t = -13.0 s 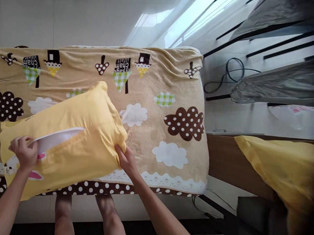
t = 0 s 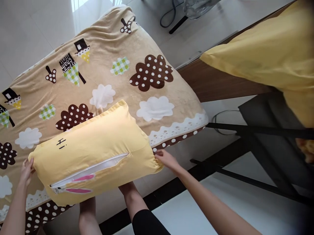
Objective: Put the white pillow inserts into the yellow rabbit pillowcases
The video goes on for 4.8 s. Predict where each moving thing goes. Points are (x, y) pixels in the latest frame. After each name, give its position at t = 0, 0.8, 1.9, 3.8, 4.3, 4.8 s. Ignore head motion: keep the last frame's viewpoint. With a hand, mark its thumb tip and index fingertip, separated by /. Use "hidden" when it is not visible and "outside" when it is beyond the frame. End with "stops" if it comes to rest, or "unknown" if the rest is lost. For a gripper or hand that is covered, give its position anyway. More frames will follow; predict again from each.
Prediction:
white pillow in yellow rabbit pillowcase: (93, 154) (88, 146) (92, 151) (70, 156) (73, 140) (86, 156)
left hand: (33, 157)/(31, 159) (55, 143)/(46, 136) (49, 147)/(46, 142) unknown
right hand: (151, 146)/(155, 150) (103, 118)/(103, 109) (107, 116)/(106, 112) (152, 121)/(149, 122) (119, 125)/(116, 124) unknown

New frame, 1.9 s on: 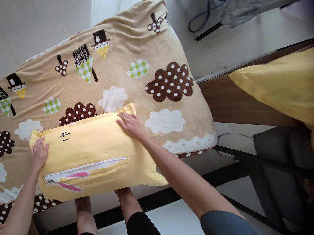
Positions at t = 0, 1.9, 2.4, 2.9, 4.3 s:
white pillow in yellow rabbit pillowcase: (93, 154) (70, 158) (74, 138) (84, 155) (80, 154)
right hand: (115, 120)/(114, 115) (173, 141)/(165, 139) (127, 132)/(123, 130) unknown

